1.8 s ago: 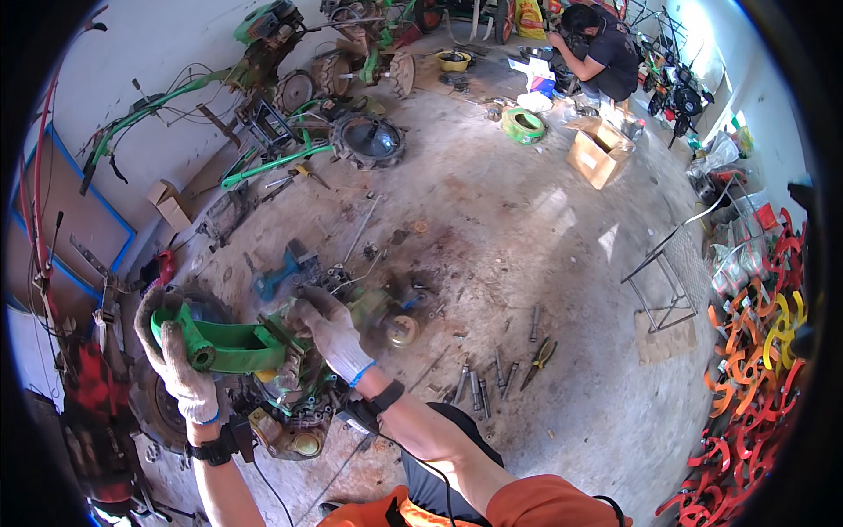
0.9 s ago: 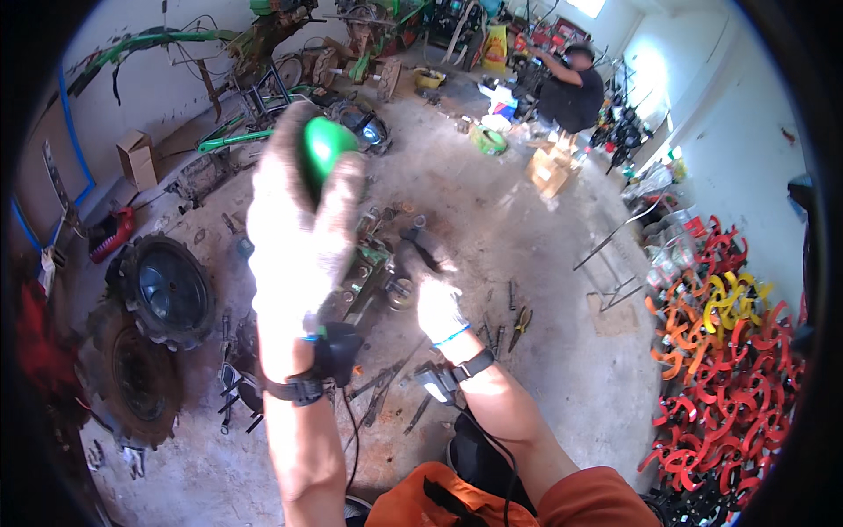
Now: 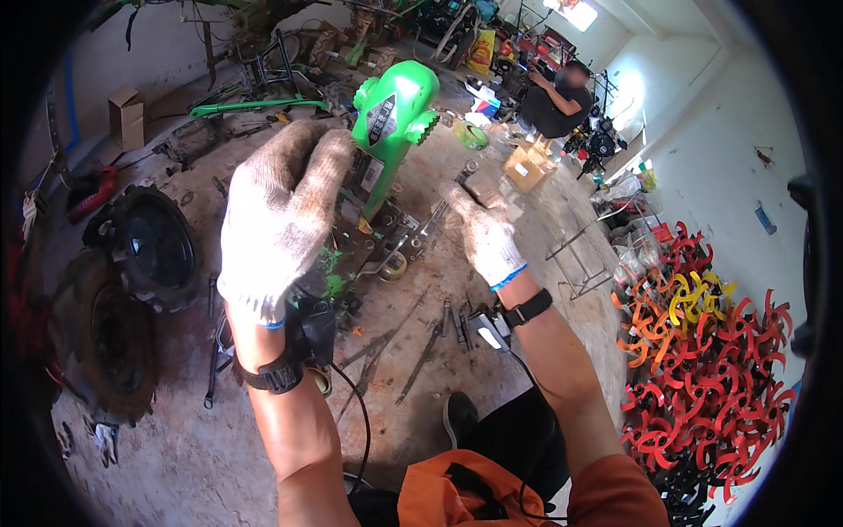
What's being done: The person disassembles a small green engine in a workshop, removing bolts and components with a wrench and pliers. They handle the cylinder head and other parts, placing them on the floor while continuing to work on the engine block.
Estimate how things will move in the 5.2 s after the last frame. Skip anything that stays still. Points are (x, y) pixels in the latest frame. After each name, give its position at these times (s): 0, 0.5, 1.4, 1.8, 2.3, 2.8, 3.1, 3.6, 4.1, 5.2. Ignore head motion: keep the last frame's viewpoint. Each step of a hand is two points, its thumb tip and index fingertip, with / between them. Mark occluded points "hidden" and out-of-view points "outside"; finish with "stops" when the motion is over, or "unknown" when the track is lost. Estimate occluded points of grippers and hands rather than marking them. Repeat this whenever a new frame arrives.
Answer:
dark ring wrench: (457, 188) (377, 138) (245, 85) (251, 87) (178, 121) hidden hidden hidden hidden (290, 305)
metal socket wrench: hidden hidden hidden hidden hidden (359, 334) (373, 336) (391, 331) (400, 313) (394, 305)
left hand: (346, 142)/(344, 141) (374, 180)/(361, 160) (272, 122)/(274, 131) (281, 124)/(279, 143) (194, 148)/(211, 158) (295, 307)/(284, 300) (305, 325)/(296, 322) (299, 333)/(295, 327) (294, 332)/(297, 330) (287, 318)/(283, 313)
right hand: (447, 190)/(446, 185) (412, 166)/(426, 143) (335, 347)/(327, 338) (309, 356)/(321, 340) (360, 269)/(357, 265) (334, 342)/(358, 328) (351, 345)/(366, 332) (372, 339)/(380, 327) (378, 323)/(384, 324) (369, 316)/(379, 310)

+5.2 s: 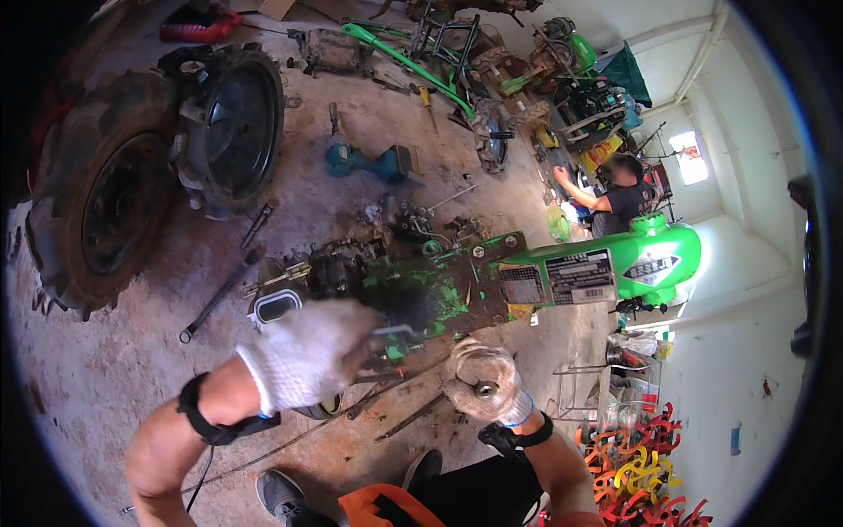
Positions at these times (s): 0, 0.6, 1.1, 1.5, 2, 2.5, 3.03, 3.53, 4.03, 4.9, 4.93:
dark ring wrench: (385, 332) (447, 245) (452, 253) (450, 255) (454, 249) (461, 250) (451, 242) (440, 237) (450, 237) (444, 245) (443, 245)
metal socket wrench: (485, 390) (485, 411) (488, 418) (553, 382) (555, 368) (556, 369) (550, 375) (540, 365) (542, 370) (541, 362) (542, 361)
left hand: (374, 345)/(368, 332) (439, 260)/(420, 258) (428, 261)/(438, 257) (421, 260)/(436, 254) (434, 254)/(434, 250) (430, 260)/(426, 250) (423, 258)/(423, 255) (416, 260)/(426, 252) (428, 256)/(427, 249) (416, 248)/(432, 242) (417, 250)/(433, 244)
right hand: (450, 383)/(468, 385) (447, 405)/(466, 401) (445, 417)/(454, 397) (513, 377)/(497, 366) (543, 361)/(522, 358) (533, 366)/(516, 377) (510, 365)/(514, 367) (496, 355)/(486, 346) (502, 365)/(493, 347) (471, 372)/(477, 363) (473, 370)/(478, 365)

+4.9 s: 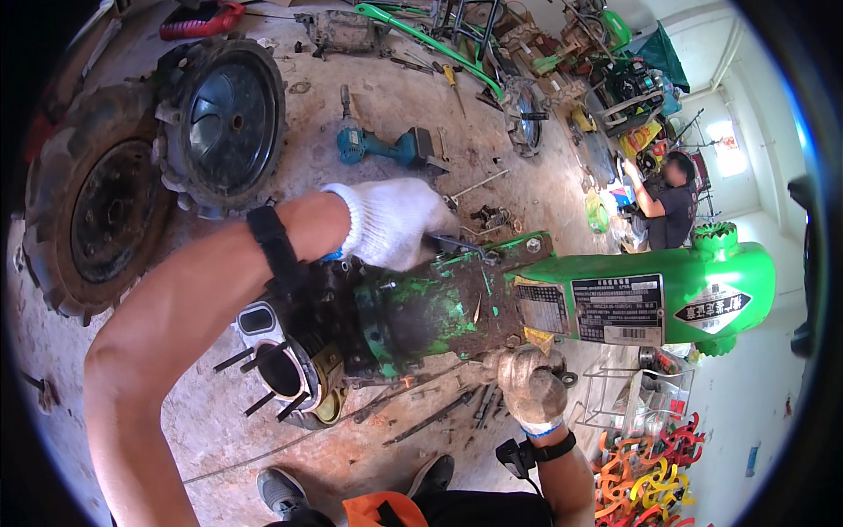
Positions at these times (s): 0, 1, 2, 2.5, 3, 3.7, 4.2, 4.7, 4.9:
dark ring wrench: (457, 244) (475, 248) (289, 472) (329, 417) (371, 409) (371, 409) hidden hidden hidden
metal socket wrench: (566, 378) (564, 371) (562, 354) (645, 414) (512, 423) hidden hidden hidden hidden
yellow-handled needle-nose pliers: hidden hidden hidden (531, 402) (531, 402) (536, 378) (542, 481) (345, 215) (365, 200)
left hand: (423, 251)/(443, 243) (441, 260)/(447, 242) (271, 463)/(283, 452) (309, 422)/(313, 405) (336, 438)/(342, 433) (402, 459)/(401, 448) (450, 424)/(494, 399) (300, 255)/(334, 213) (319, 220)/(343, 198)
right hand: (489, 383)/(496, 378) (519, 355)/(515, 350) (543, 349)/(527, 341) (624, 413)/(628, 400) (507, 421)/(509, 420) (515, 389)/(513, 389) (475, 458)/(482, 422) (505, 370)/(518, 359) (514, 369)/(525, 362)

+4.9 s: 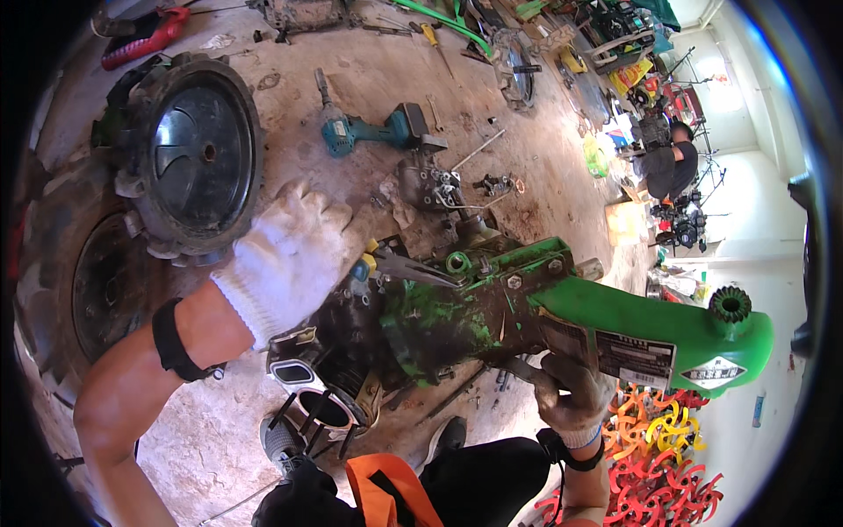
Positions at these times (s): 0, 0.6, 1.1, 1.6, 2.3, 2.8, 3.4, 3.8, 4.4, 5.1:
yellow-handled needle-nose pliers: (385, 263) (417, 233) (435, 218) (435, 212) (434, 214) (428, 220) (416, 219) (396, 234) (390, 229) (390, 240)
left hand: (328, 254)/(347, 223) (361, 226)/(395, 200) (383, 191)/(425, 183) (389, 197)/(430, 186) (396, 196)/(419, 185) (387, 198)/(427, 182) (397, 202)/(419, 188) (362, 221)/(373, 212) (352, 222)/(379, 200) (352, 230)/(372, 212)
right hand: (537, 369)/(547, 364) (537, 384)/(535, 366) (532, 384)/(538, 373) (534, 384)/(518, 356) (535, 384)/(539, 373) stops

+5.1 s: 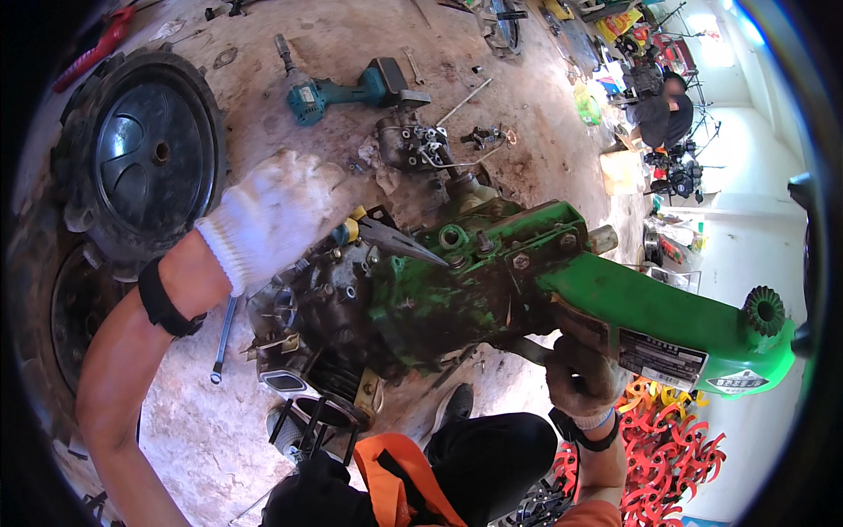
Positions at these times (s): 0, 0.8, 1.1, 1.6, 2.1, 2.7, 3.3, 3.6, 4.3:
yellow-handled needle-nose pliers: (367, 231) (375, 228) (377, 232) (380, 218) (399, 210) (411, 212) (432, 206) (430, 210) (421, 210)
left hand: (327, 211)/(348, 188) (329, 208)/(356, 179) (337, 217)/(358, 194) (339, 190)/(358, 167) (353, 180)/(377, 151) (377, 172)/(414, 146) (407, 165)/(440, 155) (404, 160)/(438, 144) (400, 170)/(418, 156)
right hand: (555, 352)/(554, 350) (560, 352)/(558, 346) (561, 350)/(562, 344) (565, 349)/(564, 343) (578, 355)/(571, 338) (580, 359)/(570, 343) (576, 355)/(564, 338) (572, 357)/(560, 343) (559, 354)/(553, 340)

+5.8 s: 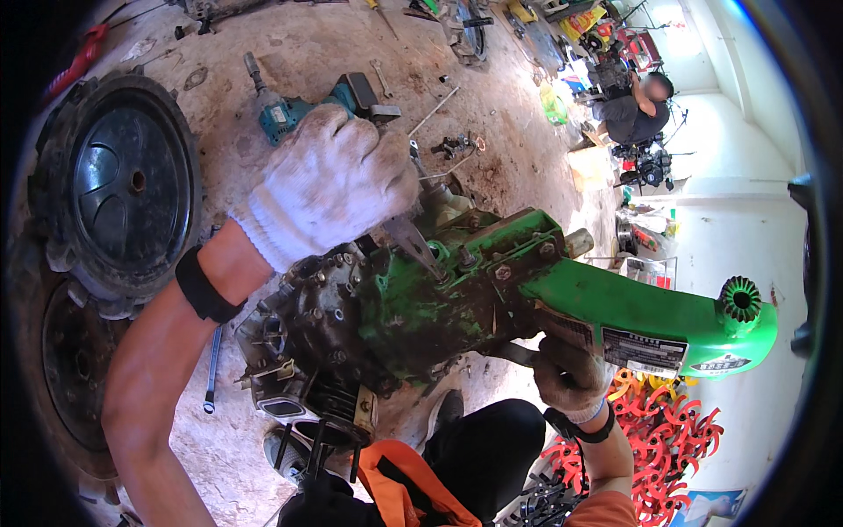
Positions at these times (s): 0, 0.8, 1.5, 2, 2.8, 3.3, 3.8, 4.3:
yellow-handled needle-nose pliers: (399, 229) (379, 236) (364, 255) (364, 256) (306, 268) (368, 269) (374, 259) (381, 261)
left hand: (376, 200)/(398, 173) (358, 197)/(360, 187) (306, 248)/(330, 218) (318, 242)/(327, 217) (290, 302)/(282, 256) (338, 305)/(345, 252) (332, 290)/(337, 240) (327, 278)/(356, 239)
right hand: (543, 353)/(536, 345) (538, 357)/(522, 338) (528, 353)/(527, 321) (521, 351)/(527, 337) (516, 361)/(516, 351) (518, 361)/(518, 343) (523, 350)/(533, 344) (521, 351)/(531, 341)

